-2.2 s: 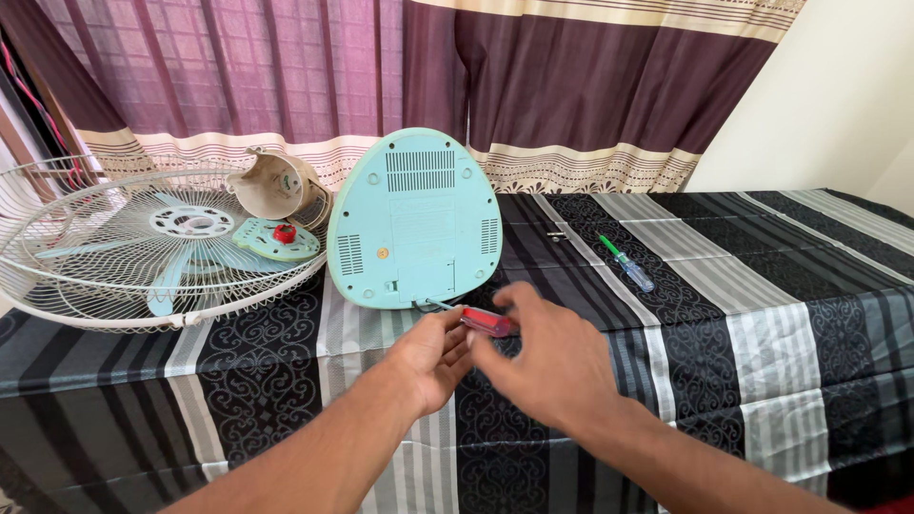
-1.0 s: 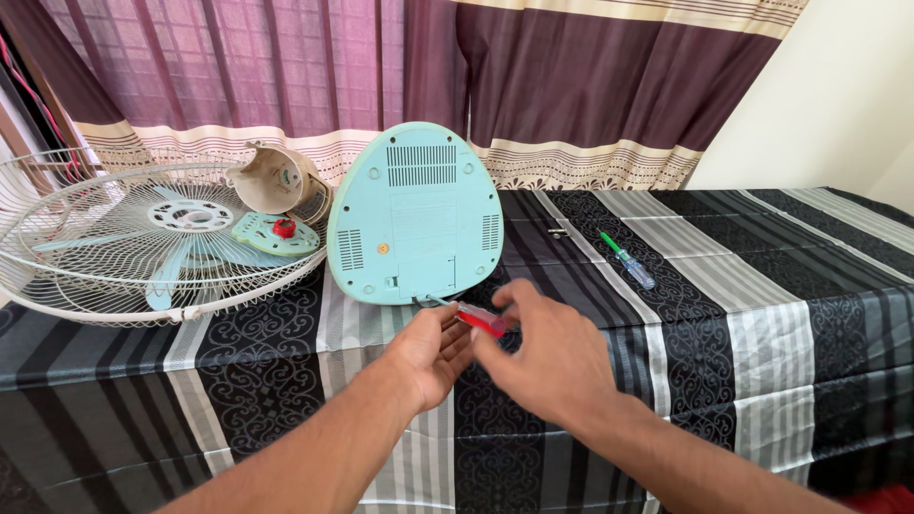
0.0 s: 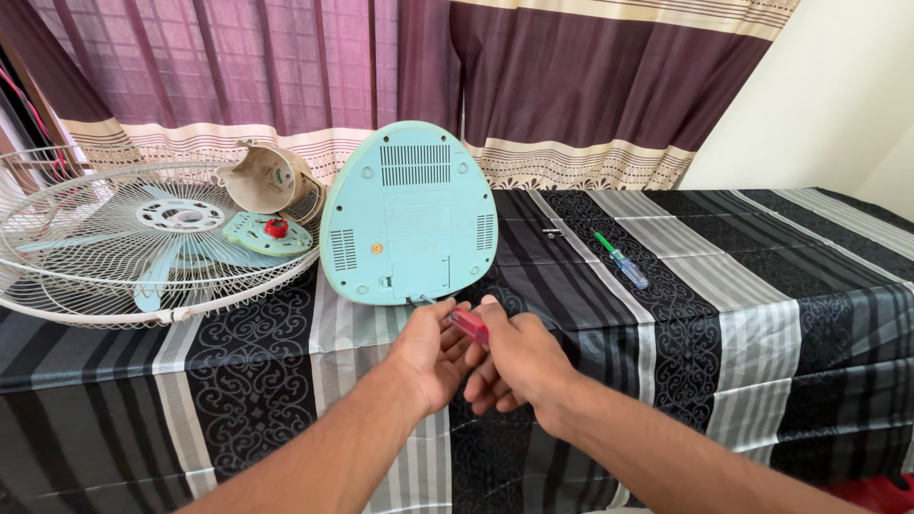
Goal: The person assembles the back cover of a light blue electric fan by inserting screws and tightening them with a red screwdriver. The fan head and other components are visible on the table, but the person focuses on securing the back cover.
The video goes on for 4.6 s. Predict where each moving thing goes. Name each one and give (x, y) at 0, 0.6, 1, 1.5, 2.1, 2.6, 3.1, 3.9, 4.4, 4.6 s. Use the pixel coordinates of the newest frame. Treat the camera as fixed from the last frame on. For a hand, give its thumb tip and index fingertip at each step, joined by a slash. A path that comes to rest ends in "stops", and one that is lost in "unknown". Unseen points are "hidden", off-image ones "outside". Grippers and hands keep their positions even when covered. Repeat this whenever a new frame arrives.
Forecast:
right hand: (488, 296)/(476, 360) (474, 350)/(484, 324) (489, 288)/(477, 351) (473, 325)/(502, 287) (471, 312)/(497, 343) (482, 311)/(469, 358) (467, 343)/(476, 313) (485, 299)/(484, 333) (463, 329)/(488, 313) (475, 308)/(478, 361)

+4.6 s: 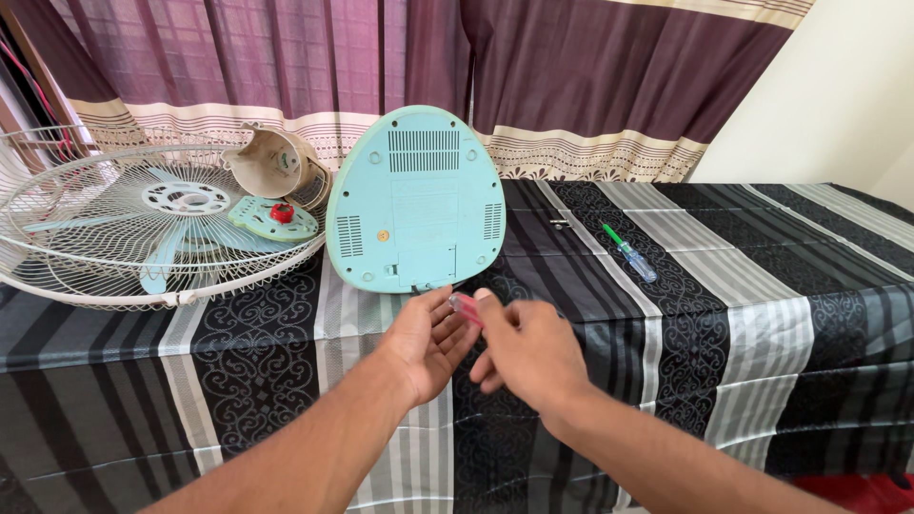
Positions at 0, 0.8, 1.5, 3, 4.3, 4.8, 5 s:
red-handled screwdriver: (461, 304) (471, 333) (508, 288) (622, 241) (600, 227) (574, 246) (574, 248)
left hand: (445, 287)/(464, 297) (461, 315)/(468, 321) (506, 288)/(504, 278) (612, 254)/(609, 249) (597, 233)/(592, 233) (573, 252)/(567, 250) (571, 252)/(568, 251)
right hand: (481, 293)/(484, 347) (487, 325)/(492, 343) (511, 302)/(513, 296) (627, 253)/(621, 253) (600, 229)/(600, 243) (576, 246)/(576, 260) (575, 248)/(577, 262)

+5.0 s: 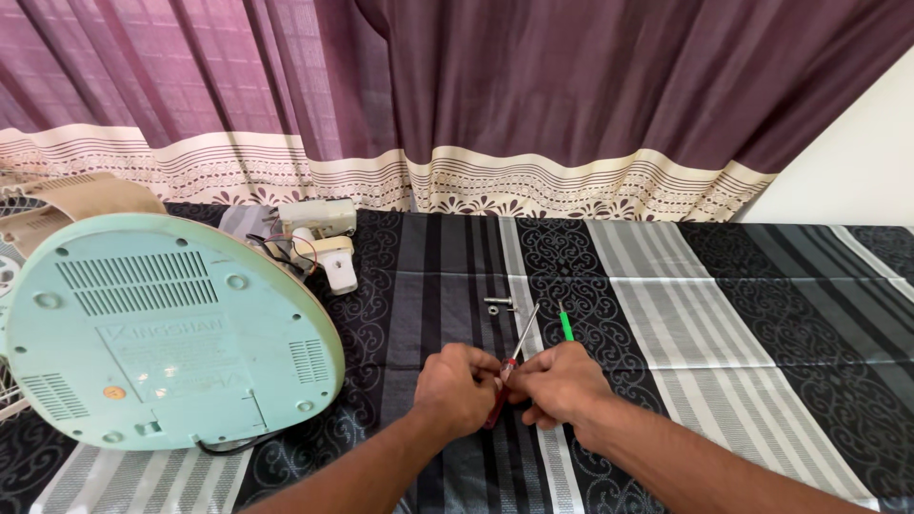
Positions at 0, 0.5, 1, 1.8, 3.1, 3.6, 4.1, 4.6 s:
small metal screw: hidden hidden (522, 311) (502, 294) (382, 425) (371, 459) (304, 481) (313, 457)
left hand: (495, 380)/(499, 371) (502, 344)/(497, 336) (520, 318)/(504, 298) (495, 288)/(505, 299) (371, 421)/(395, 424) (360, 451)/(384, 454) (293, 475)/(320, 485) (307, 450)/(331, 460)
right hand: (505, 372)/(511, 389) (516, 351)/(523, 358) (525, 320)/(528, 307) (507, 300)/(510, 293) (387, 454)/(393, 434) (374, 501)/(379, 475) outside/(316, 499) (300, 500)/(326, 475)

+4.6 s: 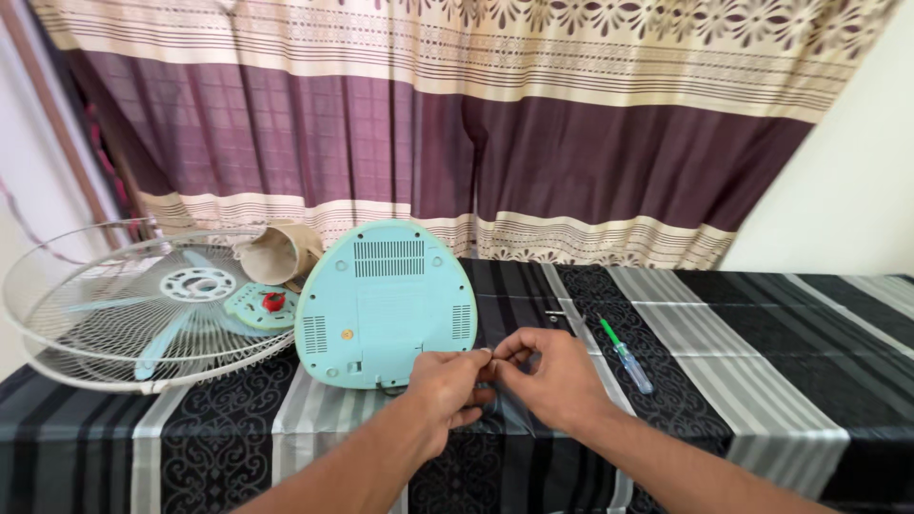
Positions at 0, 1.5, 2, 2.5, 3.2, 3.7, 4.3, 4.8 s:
small metal screw: (491, 356) (495, 361) (492, 378) (488, 385) (479, 362) (471, 361) (473, 357) (474, 353)
left hand: (485, 353)/(494, 367) (488, 360)/(496, 372) (486, 377)/(494, 389) (483, 386)/(491, 389) (481, 377)/(484, 372) (468, 367)/(471, 372) (466, 357)/(474, 372) (464, 355)/(470, 375)
right hand: (494, 368)/(500, 365) (501, 370)/(502, 371) (499, 389)/(499, 384) (489, 394)/(487, 392) (482, 363)/(480, 366) (475, 361)/(478, 366) (477, 362)/(480, 360) (478, 357)/(480, 358)

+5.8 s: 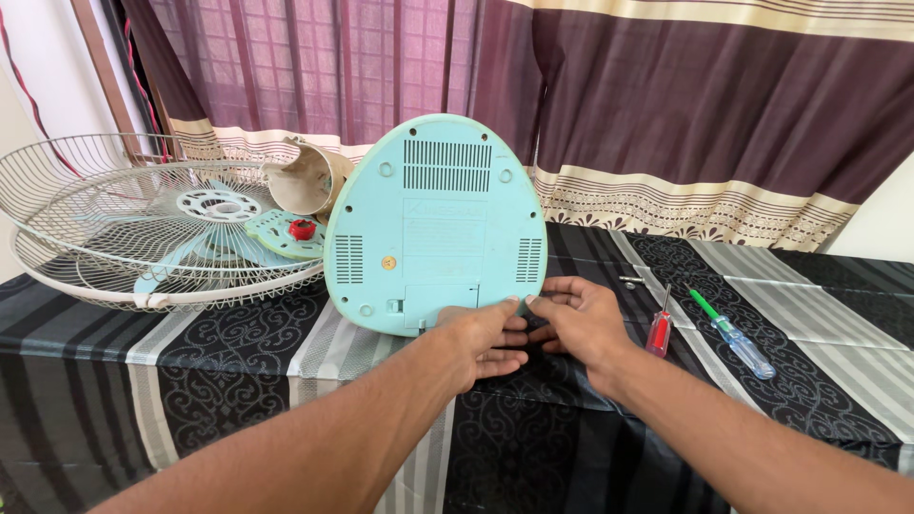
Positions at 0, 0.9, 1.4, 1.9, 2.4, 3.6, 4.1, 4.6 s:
red-handled screwdriver: (661, 324) (661, 324) (661, 324) (661, 324) (661, 324) (660, 342) (632, 373) (599, 390)
left hand: (517, 300)/(522, 328) (517, 301)/(522, 329) (510, 306)/(523, 333) (556, 311)/(559, 329) (629, 275)/(619, 309) (651, 330)/(661, 342) (624, 354)/(623, 357) (590, 376)/(591, 378)
right hand: (532, 300)/(536, 293) (529, 296)/(538, 292) (526, 301)/(515, 322) (583, 301)/(579, 312) (724, 303)/(695, 329) (667, 349)/(665, 344) (654, 406)/(652, 373) (605, 414)/(598, 412)

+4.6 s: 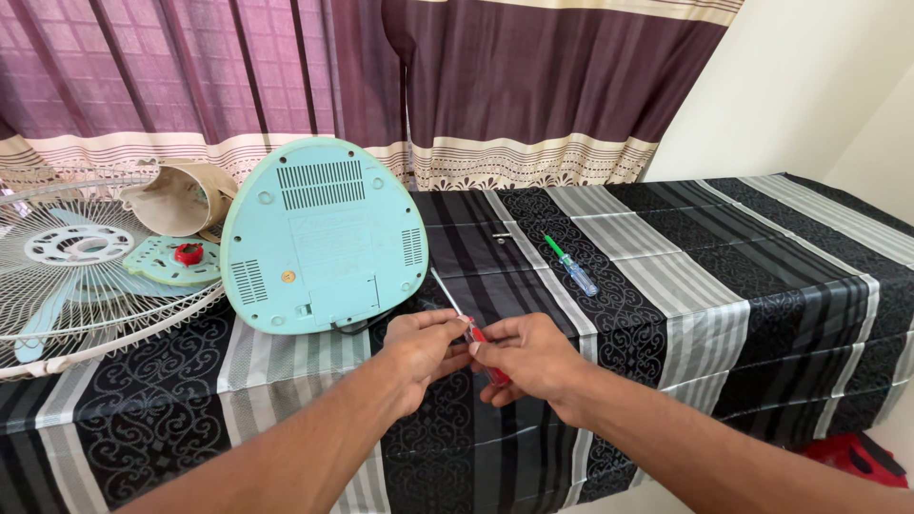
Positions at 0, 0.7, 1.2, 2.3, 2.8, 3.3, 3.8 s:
left hand: (463, 320)/(467, 321) (451, 327)/(456, 328) (448, 325)/(455, 326) (456, 309)/(468, 323) stops
right hand: (474, 347)/(473, 346) (459, 351)/(460, 352) (457, 348)/(460, 350) (466, 328)/(507, 310) (470, 326)/(477, 352) (485, 332)/(452, 353) (469, 355)/(492, 331)

